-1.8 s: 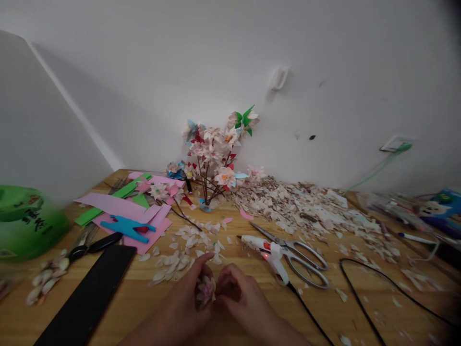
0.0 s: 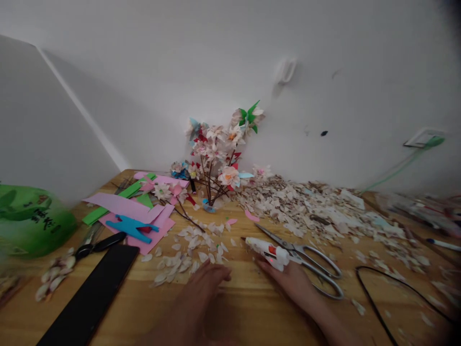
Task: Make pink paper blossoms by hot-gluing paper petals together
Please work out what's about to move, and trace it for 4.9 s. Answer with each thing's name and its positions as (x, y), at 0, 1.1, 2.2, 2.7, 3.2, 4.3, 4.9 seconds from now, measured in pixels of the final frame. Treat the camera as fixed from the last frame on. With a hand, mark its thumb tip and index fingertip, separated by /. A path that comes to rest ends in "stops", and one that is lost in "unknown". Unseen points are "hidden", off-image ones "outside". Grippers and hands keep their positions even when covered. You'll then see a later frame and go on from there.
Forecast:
white hot glue gun: (272, 251) (272, 252) (272, 252) (293, 253) hidden (261, 271) (262, 269)
right hand: (260, 260)/(257, 251) (264, 263)/(260, 252) (263, 264)/(261, 256) (275, 256)/(271, 247) unknown

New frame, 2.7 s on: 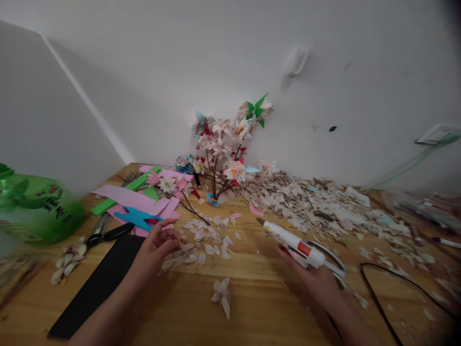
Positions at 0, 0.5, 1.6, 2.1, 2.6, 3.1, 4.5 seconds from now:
white hot glue gun: (298, 247) hidden (267, 263) (268, 260) (267, 271) (265, 274) hidden
pale paper petal: hidden hidden hidden (197, 241) (214, 260) stops
left hand: (180, 237)/(177, 221) (193, 245)/(185, 225) (193, 252)/(201, 236) (197, 244)/(192, 227) (217, 264)/(206, 238) stops

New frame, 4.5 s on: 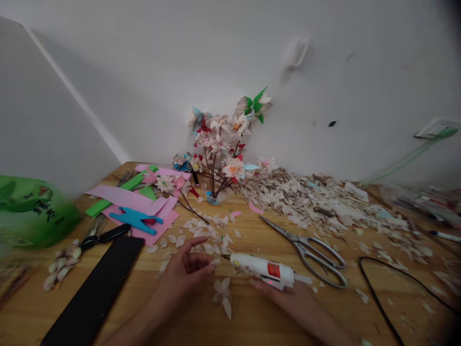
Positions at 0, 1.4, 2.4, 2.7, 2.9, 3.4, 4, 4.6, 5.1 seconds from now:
small pink paper blossom: (223, 293) (223, 293) (234, 299) (234, 307) (234, 312) (235, 312) (228, 297) stops
pale paper petal: (215, 261) (207, 259) (225, 290) hidden hidden hidden hidden hidden hidden
left hand: (217, 265)/(207, 240) (209, 260)/(199, 236) (214, 293)/(230, 267) (207, 301)/(242, 281) (209, 308)/(247, 288) (212, 308)/(250, 289) (202, 312)/(233, 266) (203, 301)/(239, 275) (206, 302)/(235, 271)

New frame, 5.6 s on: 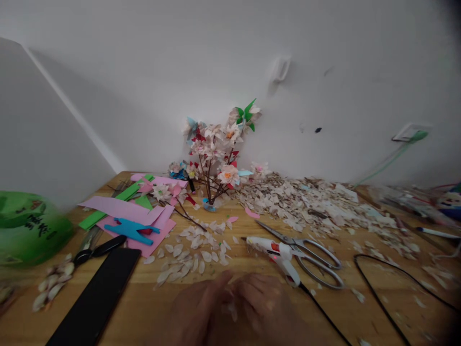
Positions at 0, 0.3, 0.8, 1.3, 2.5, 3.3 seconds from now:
small pink paper blossom: (230, 307) (233, 313) (227, 314) (231, 313) (213, 309) (205, 303)
left hand: (209, 319)/(230, 274) (217, 325)/(241, 288) (211, 309)/(224, 263) (214, 316)/(220, 262) (106, 224)/(104, 213) (174, 247)/(171, 231)
right hand: (240, 289)/(234, 305) (241, 291)/(233, 305) (230, 305)/(226, 310) (219, 307)/(237, 311) (228, 299)/(213, 302) (236, 279)/(239, 290)

